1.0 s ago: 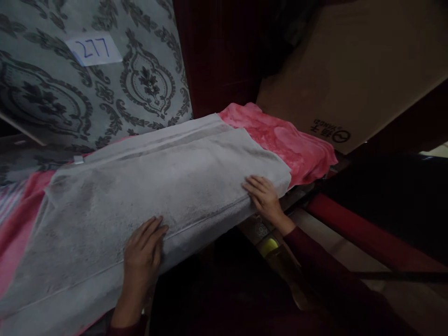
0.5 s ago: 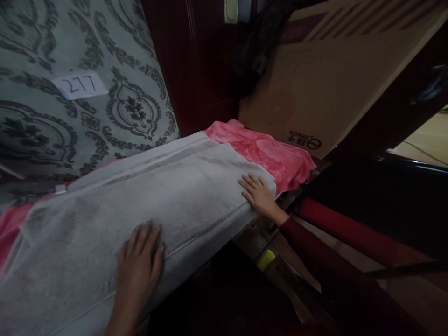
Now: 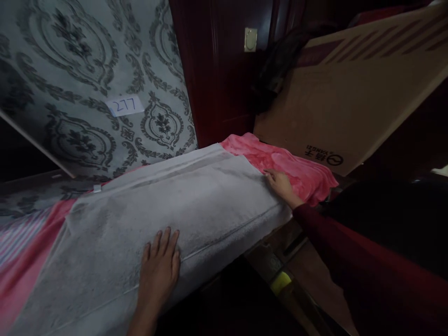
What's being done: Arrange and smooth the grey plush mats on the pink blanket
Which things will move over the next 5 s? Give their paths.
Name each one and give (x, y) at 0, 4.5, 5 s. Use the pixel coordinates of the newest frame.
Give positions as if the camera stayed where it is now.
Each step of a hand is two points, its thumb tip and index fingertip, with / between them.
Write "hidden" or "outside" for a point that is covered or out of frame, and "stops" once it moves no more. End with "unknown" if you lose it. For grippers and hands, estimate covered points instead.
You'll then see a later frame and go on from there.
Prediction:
small grey plush towel: (175, 213) (177, 230) (180, 215)
left hand: (174, 251)/(177, 232) (63, 233)/(62, 229) (110, 231)/(105, 222)

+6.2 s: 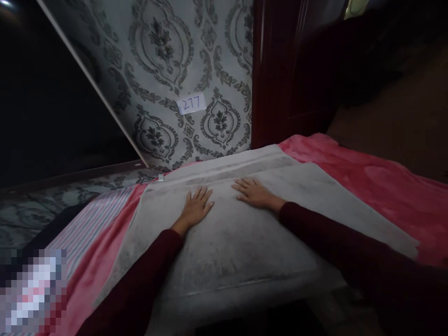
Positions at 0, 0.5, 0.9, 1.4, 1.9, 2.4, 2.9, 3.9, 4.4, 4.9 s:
left hand: (212, 203)/(211, 191) (186, 199)/(182, 190) (166, 200)/(159, 194) unknown
right hand: (237, 197)/(232, 187) (293, 176)/(292, 168) (285, 177)/(286, 170) (338, 191)/(337, 183) (262, 233)/(252, 215) (278, 274)/(257, 250) (248, 267)/(233, 241) (301, 231)/(293, 212) unknown

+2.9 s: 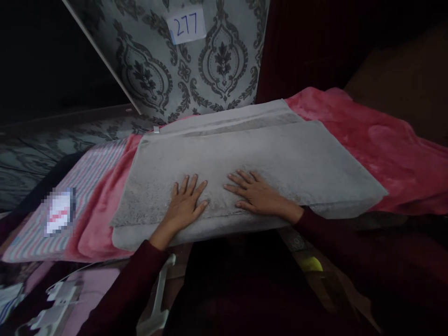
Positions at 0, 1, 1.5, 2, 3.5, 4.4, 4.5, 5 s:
left hand: (205, 200)/(205, 181) (246, 218)/(251, 195) (191, 200)/(188, 182) (154, 199)/(149, 187) (158, 199)/(143, 187) (157, 196)/(142, 185) (156, 196)/(141, 185) (152, 193)/(139, 183)
right hand: (233, 203)/(223, 185) (284, 180)/(281, 165) unknown

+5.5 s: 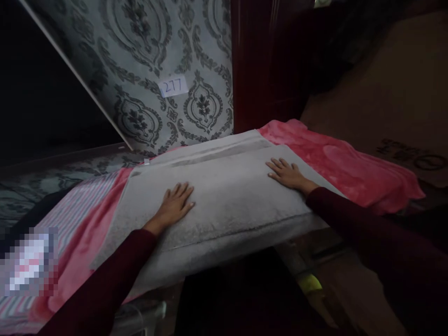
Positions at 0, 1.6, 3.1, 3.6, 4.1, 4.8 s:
small grey plush towel: (221, 191) (221, 191) (214, 199) (222, 197) (228, 195) (242, 193)
left hand: (188, 202)/(188, 189) (191, 222)/(191, 206) (90, 286)/(92, 281) (110, 249)/(105, 258) (120, 205)/(125, 199) (218, 220)/(222, 215)
right hand: (268, 174)/(266, 164) (280, 193)/(277, 181) unknown

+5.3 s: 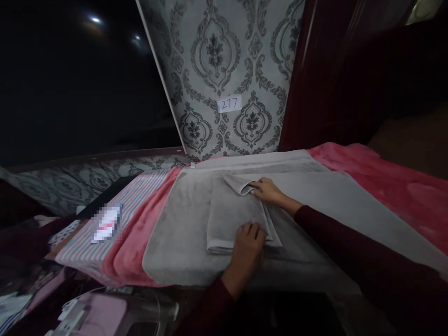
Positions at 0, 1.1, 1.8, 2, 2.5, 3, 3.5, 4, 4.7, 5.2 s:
small grey plush towel: (287, 210) (291, 207) (296, 210) (296, 209) (297, 210) (300, 211) (296, 210) (293, 210) (293, 209) (292, 206)
left hand: (256, 241)/(265, 238) (275, 238)/(282, 235) (294, 243)/(294, 241) (296, 247)/(296, 243) (297, 247)/(299, 242) (299, 249)/(304, 248) (299, 256)/(305, 251) (300, 275)/(301, 245) (226, 220)/(218, 211) (232, 229)/(239, 213)
right hand: (251, 193)/(247, 186) (262, 173)/(265, 162) (273, 178)/(269, 167) (272, 182)/(270, 170) (274, 181)/(271, 169) (276, 181)/(269, 169) (272, 179)/(269, 171) (258, 187)/(260, 177) (259, 180)/(256, 173) (264, 177)/(263, 173)

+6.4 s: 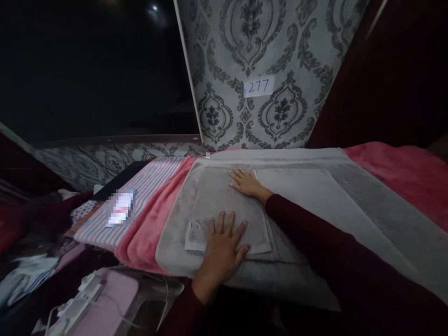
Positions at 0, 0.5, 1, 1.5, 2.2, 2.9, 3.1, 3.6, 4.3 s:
small grey plush towel: (265, 207) (265, 207) (265, 207) (268, 209) (274, 214) (251, 213) (259, 214) (246, 207) (246, 210)
left hand: (245, 246)/(248, 223) (258, 257)/(261, 231) (273, 267)/(278, 244) (259, 225)/(257, 207) (258, 224)/(260, 209) (238, 211)/(236, 203) (238, 214)/(238, 205) (219, 210)/(223, 198) (228, 195)/(228, 181)
right hand: (228, 184)/(227, 174) (254, 185)/(251, 175) (307, 205)/(303, 190) (352, 214)/(352, 201) (342, 200)/(335, 194) (266, 217)/(256, 208) (298, 216)/(289, 207) (299, 223)/(293, 213) (254, 249)/(240, 232)

